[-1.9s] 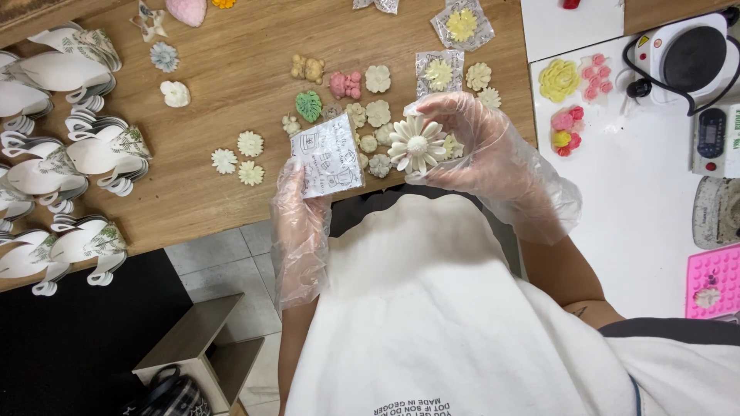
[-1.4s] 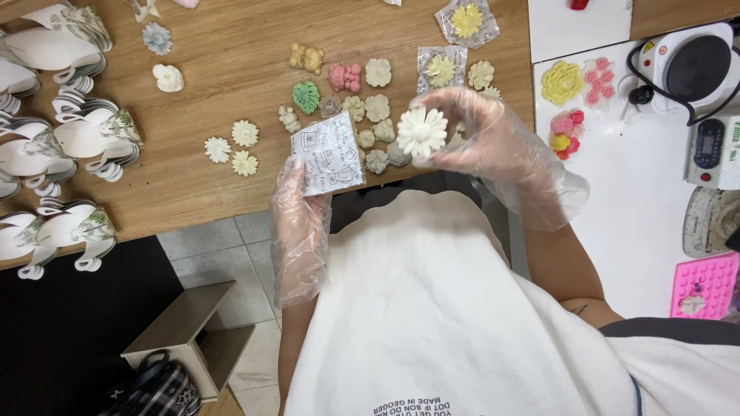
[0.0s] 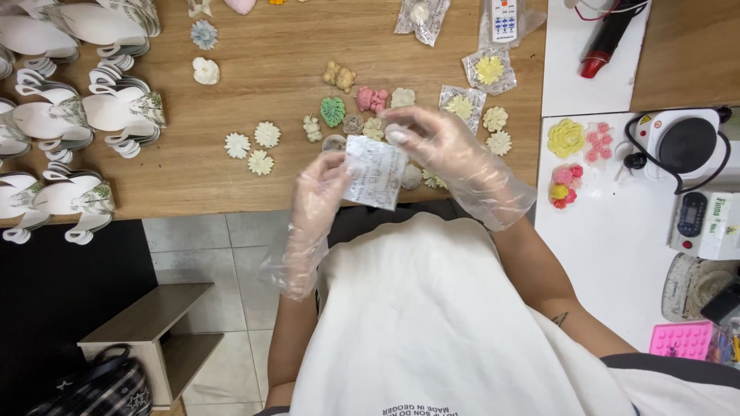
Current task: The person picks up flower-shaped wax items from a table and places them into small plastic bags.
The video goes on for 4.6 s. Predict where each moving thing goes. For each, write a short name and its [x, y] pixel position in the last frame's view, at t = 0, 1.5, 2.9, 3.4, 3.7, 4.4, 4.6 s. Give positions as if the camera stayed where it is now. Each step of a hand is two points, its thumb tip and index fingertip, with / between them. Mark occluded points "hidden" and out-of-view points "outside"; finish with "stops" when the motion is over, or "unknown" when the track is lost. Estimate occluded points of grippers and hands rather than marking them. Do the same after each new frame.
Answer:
small printed plastic bag: [375, 172] [359, 134] [375, 185] [349, 166] [322, 123] hidden hidden
left hand: [351, 171]/[348, 157] [306, 155]/[356, 182] [362, 164]/[366, 146] [301, 163]/[309, 141] unknown
right hand: [391, 132]/[384, 116] [396, 125]/[396, 115] [393, 170]/[387, 158] [419, 118]/[402, 112] [403, 122]/[403, 117] unknown

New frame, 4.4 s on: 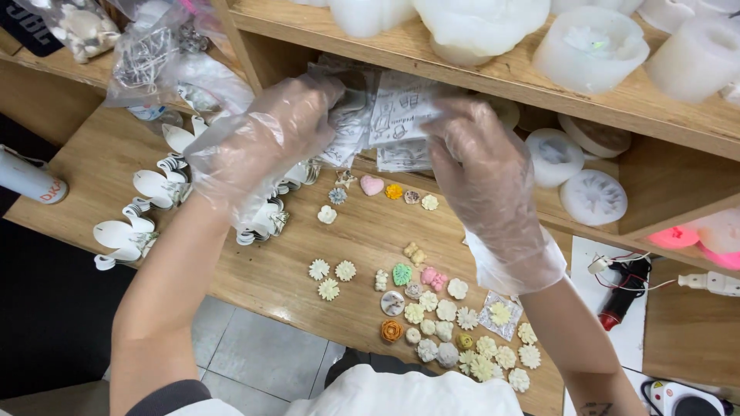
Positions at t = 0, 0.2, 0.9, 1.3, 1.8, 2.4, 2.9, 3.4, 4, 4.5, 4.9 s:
small printed plastic bag: [407, 110] [393, 99] hidden hidden hidden hidden hidden hidden hidden hidden hidden
yellow wax daisy: [522, 310] [522, 310] [522, 310] [522, 310] [522, 310] [522, 310] [509, 303] [516, 286] [526, 287] [522, 294] [513, 296]
small printed plastic bag: [523, 310] [523, 310] [523, 310] [523, 310] [523, 310] [523, 310] [510, 303] [521, 289] [530, 290] [523, 297] [515, 299]
left hand: [322, 119]/[337, 93] [322, 112]/[328, 93] [328, 91]/[343, 51] [348, 116]/[354, 103] [314, 206]/[313, 203] [441, 311]/[445, 298] [455, 307]/[456, 299] [475, 334]/[461, 295] [499, 318]/[491, 274] [490, 321]/[488, 283] [471, 313]/[472, 290]
right hand: [426, 139]/[428, 134] [412, 116]/[412, 110] [363, 123]/[364, 109] [393, 150]/[388, 120] [548, 336]/[553, 333] [536, 317]/[544, 332] [521, 319]/[526, 319] [516, 314]/[525, 295] [539, 345]/[546, 310] [548, 316]/[553, 287] [533, 301]/[534, 304]

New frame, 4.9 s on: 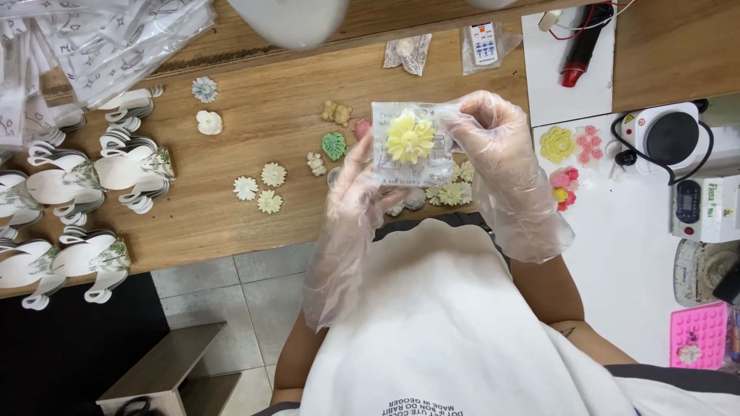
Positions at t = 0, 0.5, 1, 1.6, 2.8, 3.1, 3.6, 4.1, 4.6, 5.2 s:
yellow wax daisy: [409, 138] [358, 157] [363, 175] [366, 186] hidden hidden [382, 160] [385, 176] [410, 150] [386, 137]
small printed plastic bag: [412, 143] [365, 155] [372, 180] [365, 196] [336, 168] [359, 162] [370, 154] [393, 165] [415, 158] [402, 144]
left hand: [377, 175]/[377, 133] [358, 175]/[366, 153] [384, 195]/[383, 155] [380, 201]/[384, 163] [375, 174]/[366, 145] [385, 170]/[377, 147] [377, 160]/[368, 130] [377, 170]/[380, 136] [368, 121]/[421, 94] [377, 144]/[345, 74]
right hand: [448, 116]/[451, 118] [384, 216]/[376, 205] [420, 153]/[427, 111] [402, 159]/[404, 155] [378, 175]/[369, 155] [395, 154]/[404, 146] [402, 131]/[412, 124] [444, 126]/[447, 119] [457, 162]/[455, 150] [432, 157]/[425, 131]

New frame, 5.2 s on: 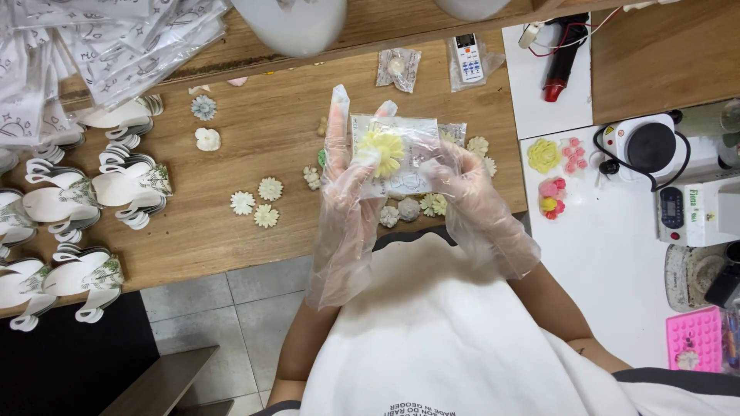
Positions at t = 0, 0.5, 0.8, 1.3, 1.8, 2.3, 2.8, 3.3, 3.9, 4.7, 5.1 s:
yellow wax daisy: [380, 150] [392, 175] [378, 183] [426, 185] [541, 194] [647, 215] [602, 211] [468, 227] [370, 225] [344, 244] [268, 160]
small printed plastic bag: [395, 156] [389, 167] [370, 186] [399, 187] [393, 183] [398, 194] [403, 192] [390, 201] [366, 190] [341, 201] [277, 251]
left hand: [373, 158]/[340, 95] [368, 165]/[373, 121] [361, 183]/[364, 148] [385, 192]/[388, 155] [376, 184]/[380, 162] [378, 194]/[378, 175] [387, 192]/[388, 171] [372, 204]/[374, 183] [350, 212]/[349, 192] [324, 220]/[324, 197] [263, 269]/[262, 251]
right hand: [425, 169]/[417, 145] [408, 173]/[391, 151] [409, 187]/[401, 171] [457, 193]/[448, 173] [578, 196]/[560, 175] [694, 243]/[697, 188] [578, 235]/[657, 186] [466, 266]/[474, 195] [374, 257]/[359, 205] [356, 269]/[328, 226] [263, 185]/[254, 153]

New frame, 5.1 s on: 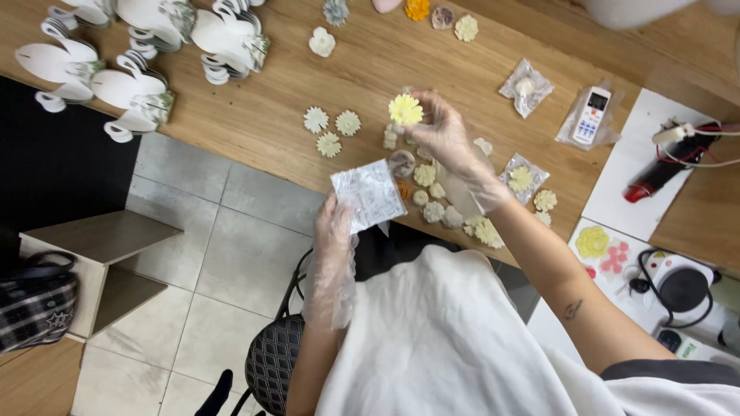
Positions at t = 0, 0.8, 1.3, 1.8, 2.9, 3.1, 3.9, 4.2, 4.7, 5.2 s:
yellow wax daisy: [405, 110] [342, 85] [323, 91] [329, 77] stops
small printed plastic bag: [369, 195] [326, 229] [327, 243] [326, 245] [355, 187] [415, 164] [527, 187] [553, 187] [546, 150] [547, 190]
left hand: [350, 204]/[352, 187] [311, 239]/[313, 227] [309, 254]/[314, 246] [307, 256]/[312, 248] [339, 197]/[343, 186] [394, 167]/[400, 158] [509, 172]/[513, 170] [541, 154]/[537, 158] [530, 104]/[538, 111] outside
right hand: [397, 130]/[405, 97] [331, 89]/[347, 64] [319, 105]/[330, 75] [324, 100]/[333, 71] [398, 109]/[396, 111] [477, 145]/[450, 154] [584, 185]/[575, 187] [609, 176]/[587, 180] [598, 149]/[594, 137] [629, 190]/[676, 163]

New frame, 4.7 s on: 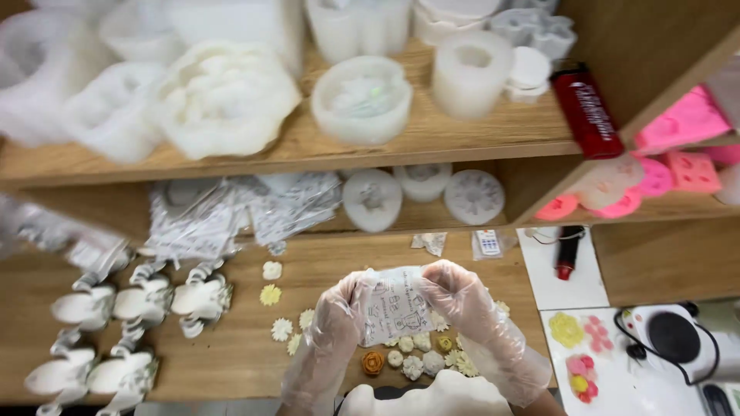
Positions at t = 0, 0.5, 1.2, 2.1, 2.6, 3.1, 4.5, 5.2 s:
small printed plastic bag: [394, 304] [349, 340] [201, 238] hidden hidden hidden hidden hidden
small printed plastic bag with pale yellow wax flower: [478, 322] [478, 322] [478, 322] [478, 322] [478, 322] [478, 322] [409, 331] [419, 340]
left hand: [364, 283]/[376, 283] [175, 281]/[168, 259] [166, 260]/[154, 225] [173, 244]/[166, 215] [169, 323]/[152, 319] [370, 369]/[370, 351] [417, 339]/[414, 321] [427, 343]/[417, 316]
right hand: [422, 288]/[420, 281] [389, 317]/[392, 293] [230, 216]/[237, 195] [230, 189]/[229, 173] [385, 309]/[382, 303] [496, 327]/[498, 321] [428, 365]/[442, 337] [438, 333]/[438, 303]

